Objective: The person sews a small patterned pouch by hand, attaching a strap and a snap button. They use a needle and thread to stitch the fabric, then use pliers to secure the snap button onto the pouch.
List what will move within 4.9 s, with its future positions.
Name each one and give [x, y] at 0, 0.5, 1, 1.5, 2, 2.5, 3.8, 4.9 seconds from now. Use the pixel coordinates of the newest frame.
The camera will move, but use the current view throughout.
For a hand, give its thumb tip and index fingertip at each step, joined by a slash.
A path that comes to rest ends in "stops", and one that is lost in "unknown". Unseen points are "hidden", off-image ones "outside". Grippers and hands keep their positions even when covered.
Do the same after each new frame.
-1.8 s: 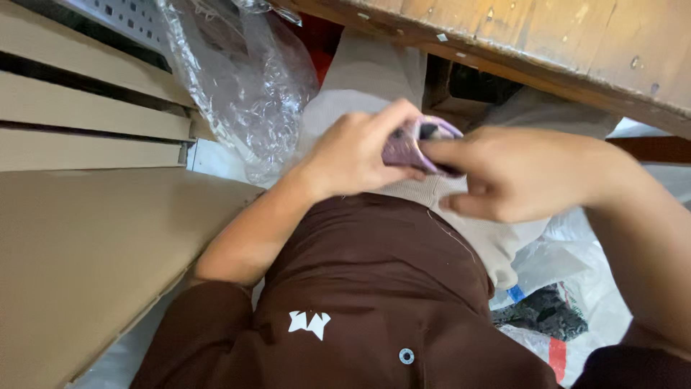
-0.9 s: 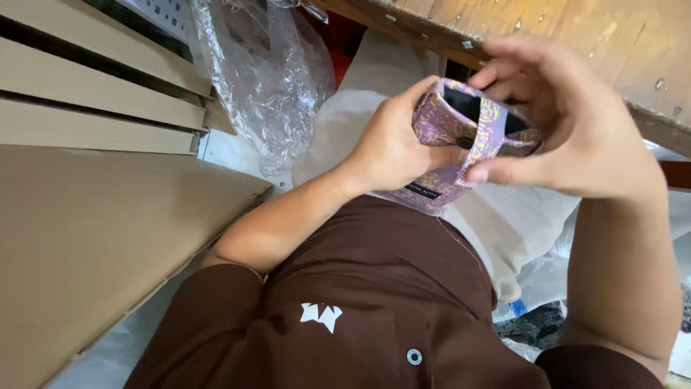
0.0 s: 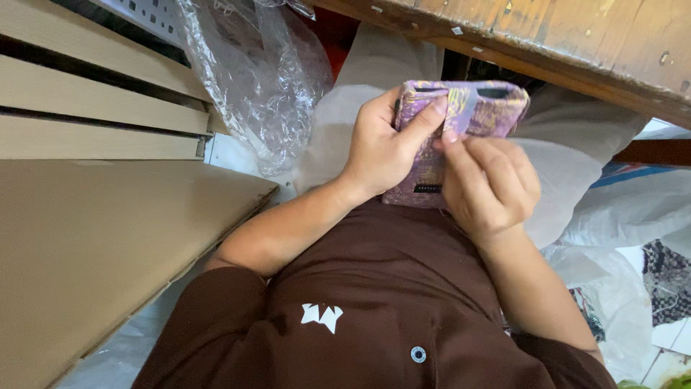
purple and yellow patterned pouch: [445, 140] [454, 133] [450, 129] [447, 130] [450, 126] [461, 113] [428, 161] [436, 159]
left hand: [440, 107]/[447, 102] [454, 126]/[445, 96] [453, 124]/[441, 95] [452, 112]/[436, 73] [450, 116]/[435, 80] [444, 117]/[426, 91] [414, 159]/[403, 148] [419, 162]/[406, 154]
right hand: [452, 136]/[451, 136] [480, 124]/[484, 125] [474, 128]/[488, 125] [483, 122]/[488, 119] [467, 126]/[474, 127] [452, 132]/[475, 114] [428, 151]/[423, 141] [430, 163]/[431, 157]

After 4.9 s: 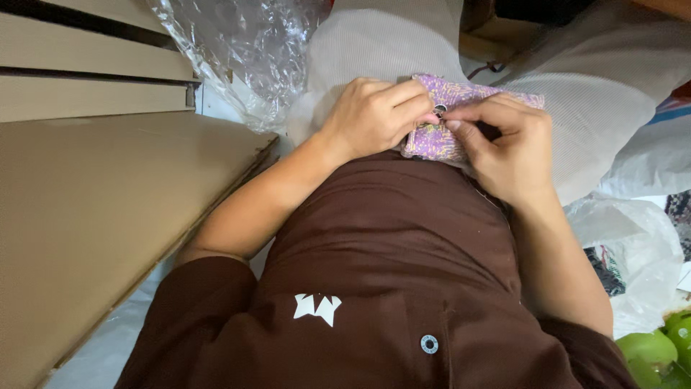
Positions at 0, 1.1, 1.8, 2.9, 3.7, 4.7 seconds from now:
purple and yellow patterned pouch: [459, 119] [479, 118] [466, 121] [543, 112] [531, 128] hidden
left hand: [436, 124]/[419, 113] [434, 131]/[437, 99] [451, 100]/[452, 92] [467, 181]/[510, 123] [465, 136]/[467, 103] [499, 95]/[501, 73]
right hand: [450, 123]/[451, 116] [476, 132]/[464, 126] [458, 135]/[459, 124] [504, 148]/[514, 141] [545, 121]/[660, 78] unknown

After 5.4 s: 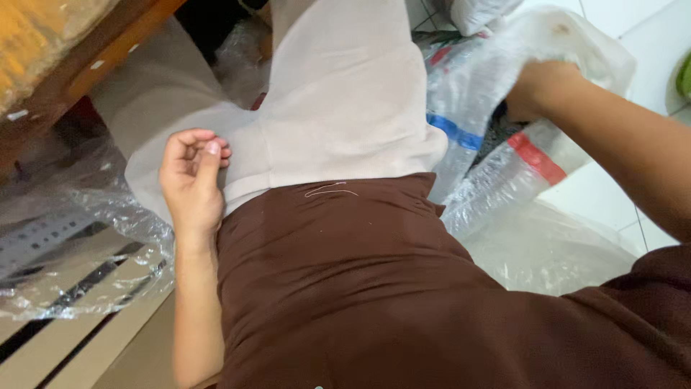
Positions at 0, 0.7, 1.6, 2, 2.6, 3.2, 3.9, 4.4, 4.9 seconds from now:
purple and yellow patterned pouch with long strap: hidden hidden hidden hidden [533, 155] [469, 115] [168, 221] [210, 198] [164, 168]
white plastic bag with red and blue print: [518, 113] [523, 122] [495, 100] [474, 111] [495, 110] [469, 131] stops
left hand: [216, 144]/[212, 136] [231, 138]/[226, 132] [205, 136]/[200, 129] [195, 136]/[189, 131] [208, 152]/[201, 148] [267, 203]/[263, 167] [180, 206]/[145, 196] [207, 183]/[164, 180] [148, 210]/[106, 193]
right hand: [500, 126]/[500, 92] [471, 133]/[457, 134] [431, 77]/[424, 59] [435, 100]/[430, 78] [525, 140]/[513, 126] [462, 116]/[451, 105] [135, 234]/[131, 166] [160, 136]/[196, 134] [188, 87]/[207, 88]

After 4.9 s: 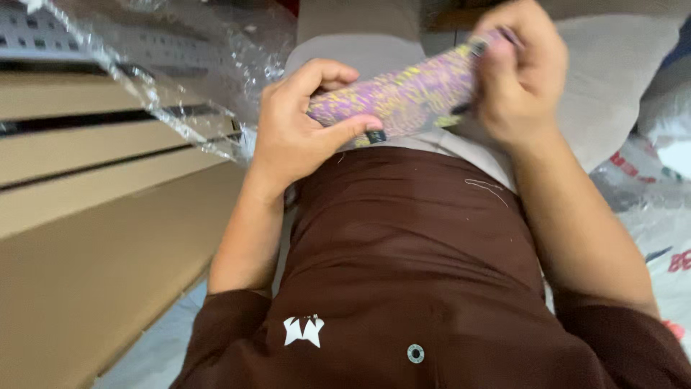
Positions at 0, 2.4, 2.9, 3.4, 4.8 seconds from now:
purple and yellow patterned pouch with long strap: [405, 95] [364, 29] [363, 92] [350, 135] [343, 154]
left hand: [377, 125]/[354, 83] [350, 88]/outside [365, 138]/[383, 50] [362, 180]/[358, 100] [423, 181]/[434, 184]

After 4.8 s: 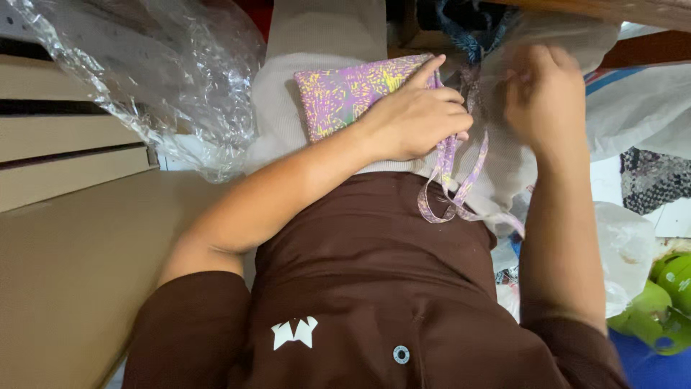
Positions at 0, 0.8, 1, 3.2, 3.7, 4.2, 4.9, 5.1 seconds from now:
purple and yellow patterned pouch with long strap: [362, 99] [365, 94] [356, 95] [286, 56] [305, 63] [339, 59] [349, 53] [342, 56]
dark blue patterned pouch with strap: [473, 24] [472, 42] [471, 46] hidden hidden hidden hidden hidden
left hand: [452, 129]/[463, 132] [452, 121]/[467, 123] [442, 109]/[442, 97] [295, 88]/[270, 62] [311, 82]/[285, 43] [321, 121]/[318, 71] [317, 65]/[318, 59] [287, 73]/[290, 72]

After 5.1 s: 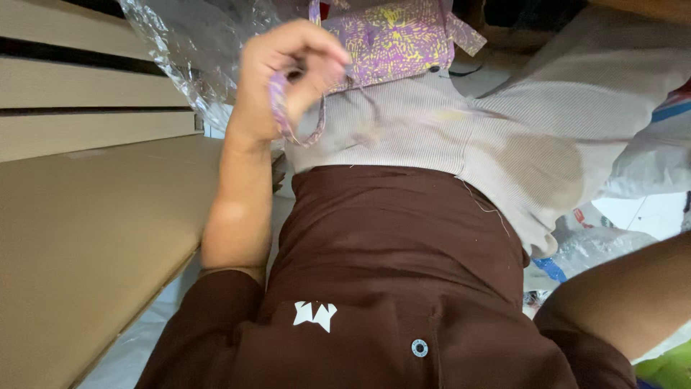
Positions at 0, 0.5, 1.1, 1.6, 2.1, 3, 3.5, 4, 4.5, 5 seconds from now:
purple and yellow patterned pouch with long strap: [389, 43] [375, 46] [385, 33] [388, 36] [421, 171] [459, 150] [466, 141] [418, 127] [454, 117] [456, 133]
left hand: [325, 55]/[328, 54] outside [427, 166]/[435, 116] [389, 60]/[402, 42] [422, 126]/[413, 123] [458, 153]/[464, 132] [480, 127]/[480, 118] [476, 143]/[473, 127] [474, 139]/[488, 85] [472, 132]/[484, 106]
right hand: [605, 157]/[617, 149] outside outside [492, 111]/[495, 106] [453, 150]/[460, 143] [509, 118]/[500, 117] [496, 129]/[503, 119] [494, 130]/[506, 123] [501, 129]/[517, 121] [503, 146]/[509, 122]

